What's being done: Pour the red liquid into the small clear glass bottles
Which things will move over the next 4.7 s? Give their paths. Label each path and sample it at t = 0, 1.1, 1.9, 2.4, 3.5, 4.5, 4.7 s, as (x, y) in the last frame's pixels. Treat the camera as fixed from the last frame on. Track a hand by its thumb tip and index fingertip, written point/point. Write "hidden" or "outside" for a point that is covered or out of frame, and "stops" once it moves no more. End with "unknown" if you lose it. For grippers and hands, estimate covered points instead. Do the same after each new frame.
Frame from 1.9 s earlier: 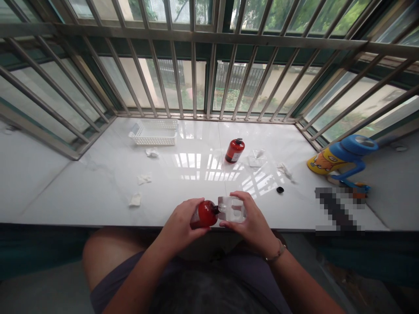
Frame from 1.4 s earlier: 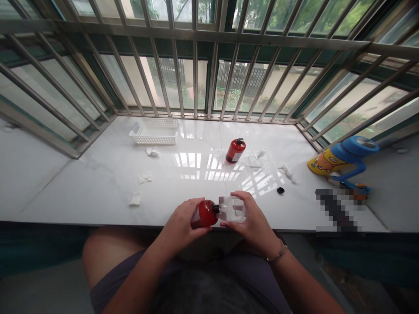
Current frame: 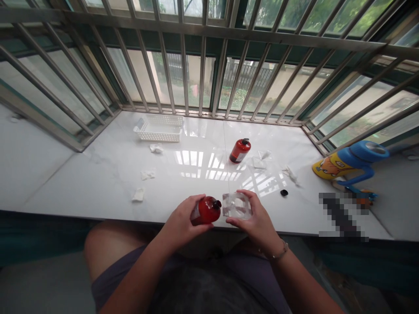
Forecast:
red bottle with open black neck: (207, 210) (185, 200) (208, 209) stops
left hand: (209, 226)/(206, 198) (192, 211)/(184, 188) (210, 224)/(210, 195) (209, 224)/(205, 197) (213, 225)/(206, 199) stops

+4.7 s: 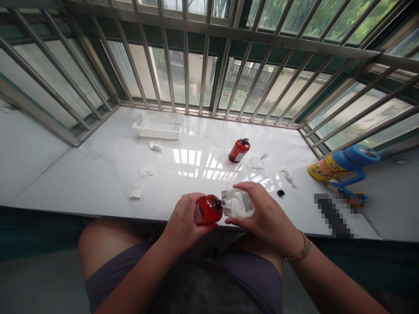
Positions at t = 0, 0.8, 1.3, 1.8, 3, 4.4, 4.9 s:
right hand: (230, 217)/(234, 188) (230, 217)/(232, 188) (230, 218)/(231, 190) (230, 218)/(231, 190) (230, 217)/(230, 190) (228, 217)/(228, 192) (227, 217)/(226, 193)

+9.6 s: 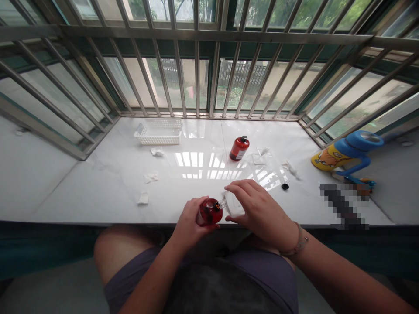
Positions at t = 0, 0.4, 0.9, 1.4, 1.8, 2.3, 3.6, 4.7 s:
right hand: (231, 215)/(224, 191) (231, 214)/(224, 191) (231, 213)/(224, 191) (232, 211)/(224, 191) (234, 208)/(223, 191) (236, 207)/(223, 191) (236, 205)/(221, 193) (239, 203)/(222, 194)

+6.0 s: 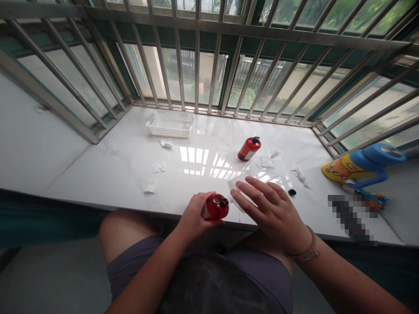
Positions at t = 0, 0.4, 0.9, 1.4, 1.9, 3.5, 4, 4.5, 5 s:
red bottle with open black neck: (215, 208) (215, 208) (215, 208) (214, 207) (213, 207) (184, 175) stops
square clear glass bottle: (239, 195) (236, 193) (235, 191) (235, 198) (246, 200) (288, 200) (291, 199) (291, 200) (294, 205)
crumpled white tissue: (166, 144) (166, 144) (166, 144) (166, 144) (166, 144) (166, 144) (176, 163) (194, 196) (221, 218)
left hand: (222, 223)/(216, 194) (222, 223)/(215, 194) (222, 223)/(215, 194) (221, 223)/(214, 194) (220, 221)/(213, 193) (170, 167)/(160, 157) unknown
right hand: (247, 203)/(232, 194) (245, 203)/(230, 196) (243, 204)/(228, 198) (241, 201)/(229, 192) (238, 206)/(248, 188) (279, 201)/(299, 195) (280, 201)/(301, 196) (281, 202)/(301, 197) (284, 207)/(298, 198)

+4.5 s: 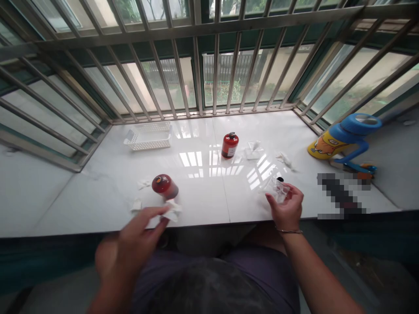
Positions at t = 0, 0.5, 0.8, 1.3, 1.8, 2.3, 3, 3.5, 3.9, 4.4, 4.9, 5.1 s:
crumpled white tissue: (172, 210) (210, 224) (213, 224) (227, 220) (253, 222) (257, 229) (211, 195) (238, 206) (192, 173) (251, 215) (157, 195) (118, 166)
left hand: (164, 215)/(162, 210) (208, 227)/(210, 218) (206, 230)/(212, 216) (222, 229)/(225, 214) (250, 228)/(251, 213) (251, 229)/(255, 225) (209, 204)/(216, 193) (233, 210)/(241, 205) (193, 181)/(196, 173) (243, 220)/(249, 216) (154, 193)/(156, 191) (117, 163)/(116, 162)

